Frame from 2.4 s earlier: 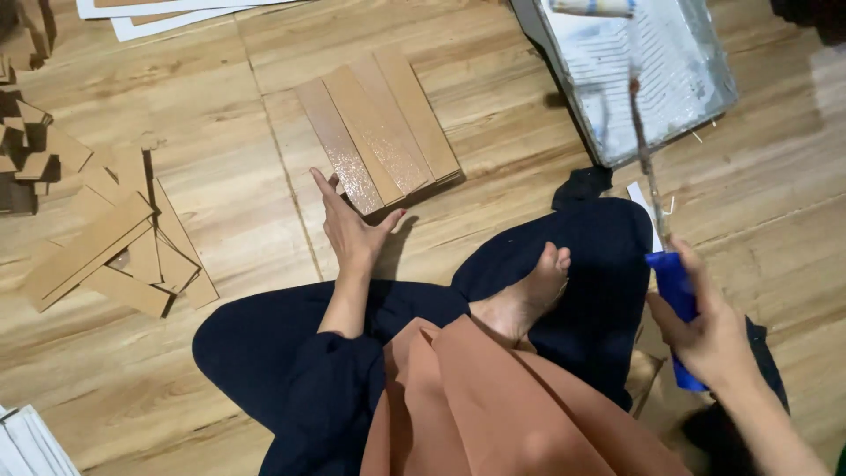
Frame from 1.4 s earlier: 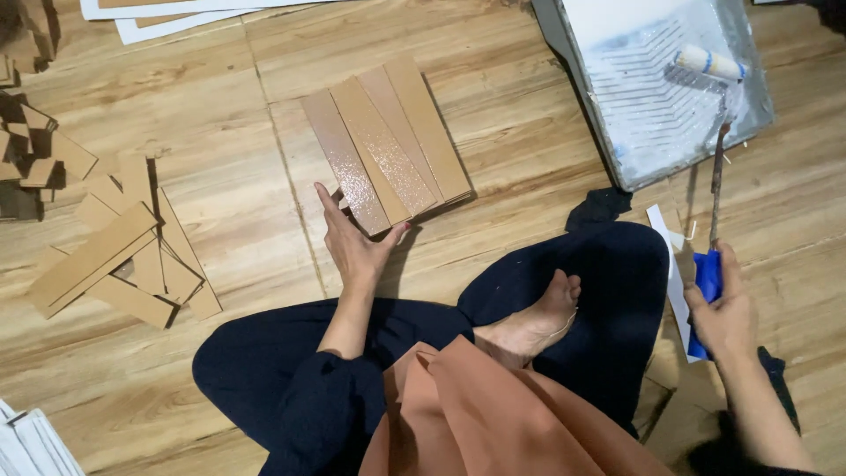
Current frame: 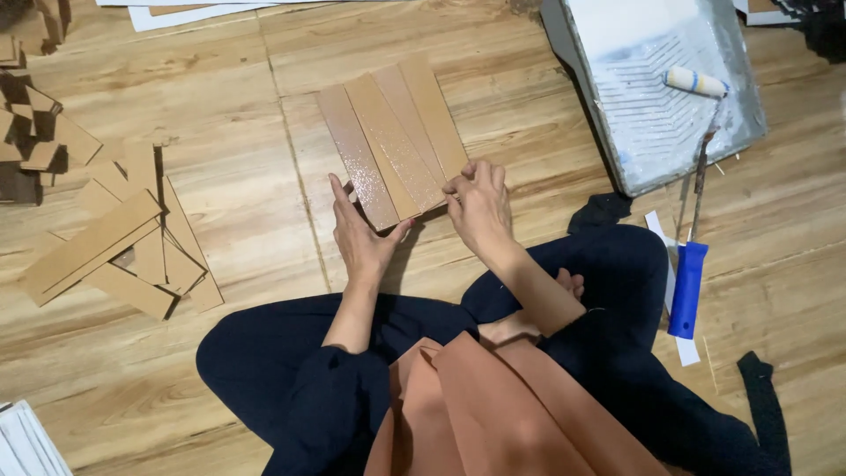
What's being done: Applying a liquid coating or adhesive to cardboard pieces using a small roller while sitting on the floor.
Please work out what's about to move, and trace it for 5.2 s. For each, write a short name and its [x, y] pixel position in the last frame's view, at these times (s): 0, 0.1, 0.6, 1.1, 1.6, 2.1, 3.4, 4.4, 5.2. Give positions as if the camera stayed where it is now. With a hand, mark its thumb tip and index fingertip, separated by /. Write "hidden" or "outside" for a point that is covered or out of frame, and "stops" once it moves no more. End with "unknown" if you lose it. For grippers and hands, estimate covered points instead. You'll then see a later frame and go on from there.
cardboard sheet topped with strips: [393, 140] [392, 140] [392, 142] [392, 144] [392, 144] [398, 144] [391, 145] [386, 155] [308, 144]
left hand: [411, 226]/[330, 176] [411, 226]/[330, 176] [412, 226]/[348, 175] [411, 227]/[336, 176] [411, 227]/[340, 177] [389, 218]/[351, 190] [362, 216]/[347, 195] [342, 223]/[344, 213] [284, 225]/[280, 212]
right hand: [451, 203]/[450, 194] [448, 202]/[449, 197] [433, 213]/[428, 209] [427, 222]/[440, 186] [431, 221]/[444, 180] [477, 173]/[470, 165] [476, 184]/[468, 176] [469, 204]/[463, 191] [487, 202]/[487, 183]

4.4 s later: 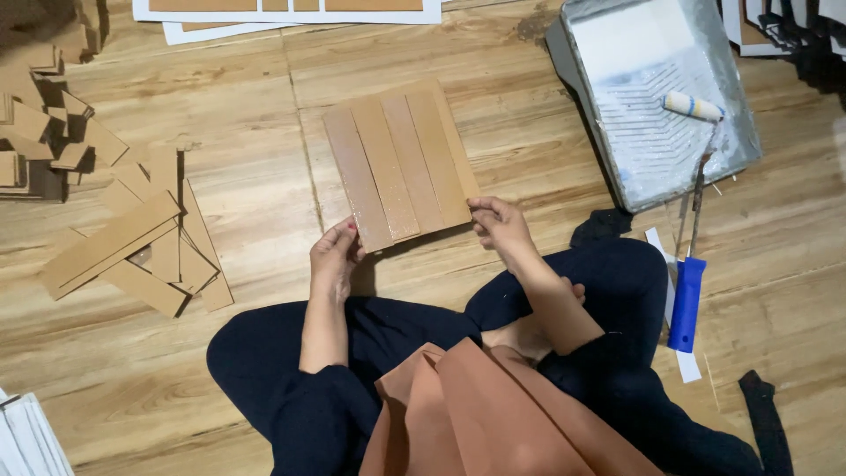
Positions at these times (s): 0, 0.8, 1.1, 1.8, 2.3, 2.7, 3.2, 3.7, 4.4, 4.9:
small paint roller with blue handle: [697, 213] [697, 213] [697, 213] [697, 213] [697, 213] [697, 213] [705, 211] [714, 224] [687, 203] [670, 211]
cardboard sheet topped with strips: [398, 167] [321, 155] [63, 122] [1, 145] stops
left hand: [353, 230]/[355, 221] [297, 230]/[294, 217] [114, 225]/[101, 215] [53, 241]/[50, 241] [373, 211]/[379, 219] [409, 213]/[369, 211] [413, 235]/[371, 221] [408, 236]/[377, 218] stops
right hand: [477, 215]/[471, 203] [494, 214]/[494, 196] [499, 213]/[500, 196] [498, 211]/[504, 194] [508, 192]/[491, 197] [573, 203]/[622, 167] [681, 283]/[719, 250] [712, 293]/[729, 273] [709, 245]/[696, 201] [689, 265]/[679, 219]

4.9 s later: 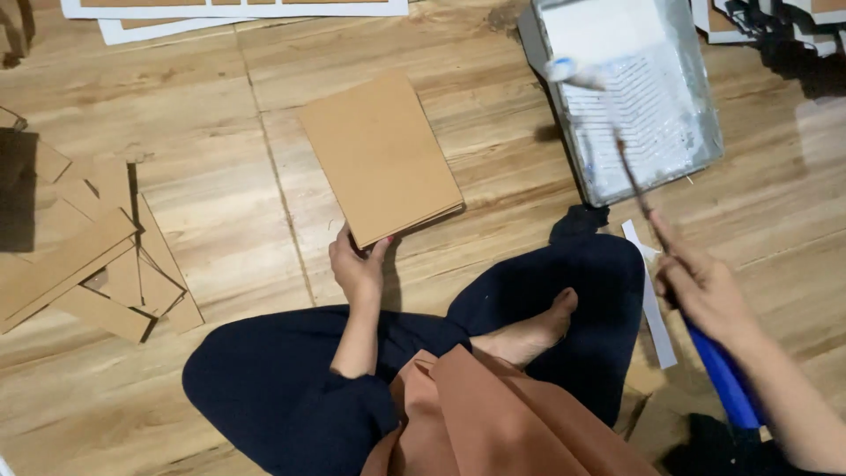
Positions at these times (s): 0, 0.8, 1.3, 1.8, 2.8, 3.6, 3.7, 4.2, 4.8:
small paint roller with blue handle: [644, 205] [434, 182] [414, 185] [410, 190] [514, 257] [520, 281] [462, 255] [459, 261] [469, 253]
left hand: [387, 238]/[350, 220] [394, 240]/[352, 224] [394, 240]/[355, 228] [393, 238]/[354, 228] [390, 240]/[355, 230] [388, 241]/[353, 229] [385, 243]/[355, 232] [386, 242]/[356, 237] [384, 244]/[355, 239]
right hand: [663, 260]/[653, 214] [469, 230]/[437, 194] [439, 223]/[414, 202] [435, 228]/[409, 204] [565, 314]/[526, 275] [562, 365]/[535, 298] [461, 344]/[471, 260] [470, 342]/[475, 277] [506, 321]/[468, 259]

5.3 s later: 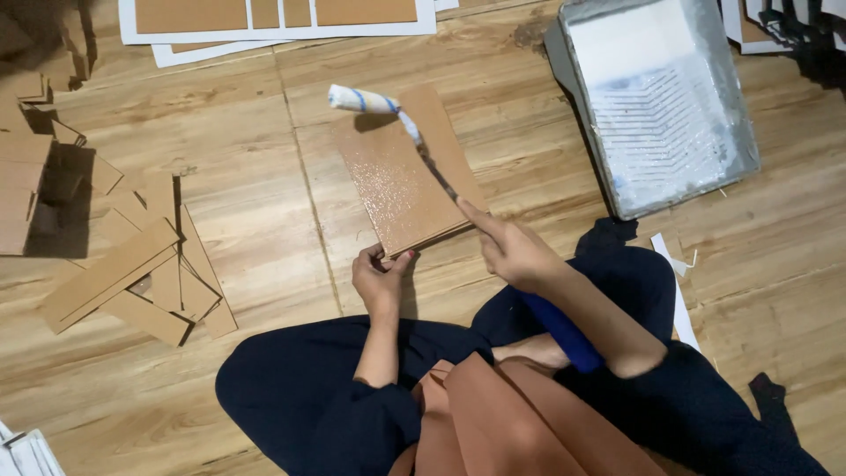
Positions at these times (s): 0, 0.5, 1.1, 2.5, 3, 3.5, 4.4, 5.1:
small paint roller with blue handle: [456, 198] [478, 175] [528, 239] [690, 195] [691, 217] stops
plain brown cardboard sheet: [410, 169] [410, 169] [410, 169] [410, 169] [410, 170] [406, 177] [96, 238] [115, 355]
left hand: [409, 255]/[381, 250] [409, 254]/[380, 249] [408, 254]/[381, 249] [388, 267]/[370, 227] [385, 267]/[370, 227] [373, 256]/[370, 244] [155, 337]/[142, 334] [155, 423]/[141, 414]
right hand: [482, 242]/[454, 202] [500, 223]/[480, 180] [562, 296]/[534, 245] [678, 218]/[682, 192] [498, 215]/[484, 202] [498, 216]/[487, 208] [507, 224]/[497, 217] [511, 218]/[502, 212]

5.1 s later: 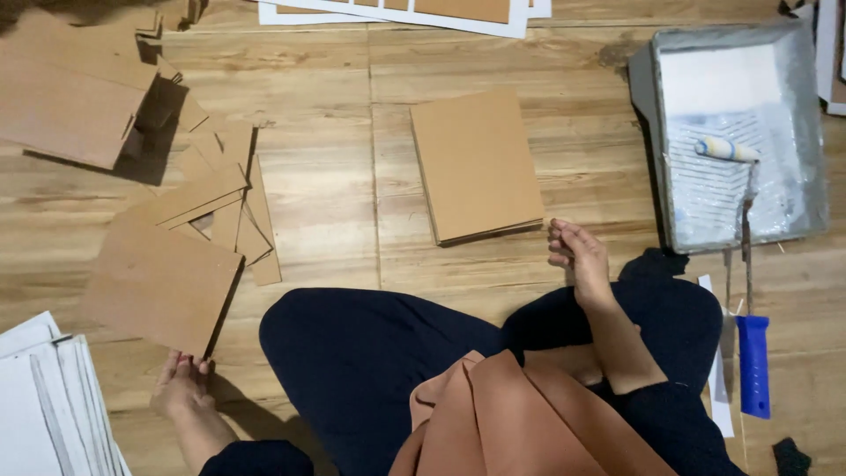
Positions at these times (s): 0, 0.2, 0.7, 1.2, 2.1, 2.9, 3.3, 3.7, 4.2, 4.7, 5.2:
small paint roller with blue handle: [747, 262] [747, 262] [748, 261] [745, 224] [629, 274] [585, 300] [553, 201] [590, 316] [557, 237] [525, 192] [539, 241]
left hand: [183, 357]/[173, 346] [173, 353]/[143, 364] [428, 249]/[394, 207] [474, 259]/[437, 209] [454, 245]/[430, 209] [450, 244]/[432, 214] stops
right hand: [564, 230]/[556, 223] [587, 231]/[582, 220] [727, 284]/[756, 266] [752, 261]/[748, 229] [637, 325]/[634, 282] [610, 362]/[589, 307] [564, 245]/[553, 209] [622, 384]/[602, 326] [582, 287]/[563, 247] [544, 238]/[526, 202] [570, 294]/[547, 249]

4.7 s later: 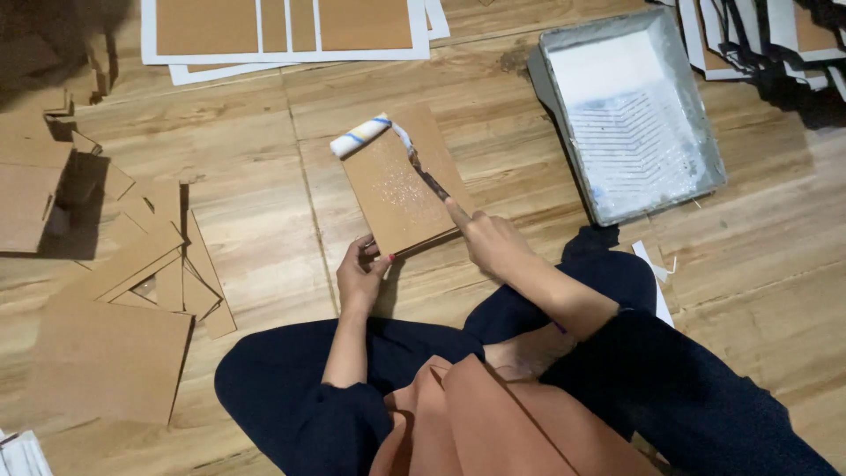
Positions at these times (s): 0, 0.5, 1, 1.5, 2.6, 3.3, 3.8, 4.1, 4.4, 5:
small paint roller with blue handle: [446, 197] [468, 239] [447, 228] [496, 289] [516, 326] [539, 321] [541, 306] [528, 282] [478, 200] [669, 195]
left hand: [392, 257]/[372, 236] [392, 255]/[374, 238] [391, 255]/[373, 238] [390, 257]/[376, 245] [333, 264]/[321, 246] [346, 255]/[339, 235] [335, 248]/[334, 236] [347, 251]/[343, 235] [353, 253]/[348, 237] [356, 250]/[351, 233]
right hand: [473, 236]/[450, 206] [507, 282]/[478, 245] [481, 272]/[456, 238] [553, 348]/[505, 298] [551, 378]/[521, 334] [574, 388]/[552, 335] [583, 367]/[547, 313] [560, 332]/[533, 291] [501, 242]/[481, 211] [675, 223]/[674, 196]

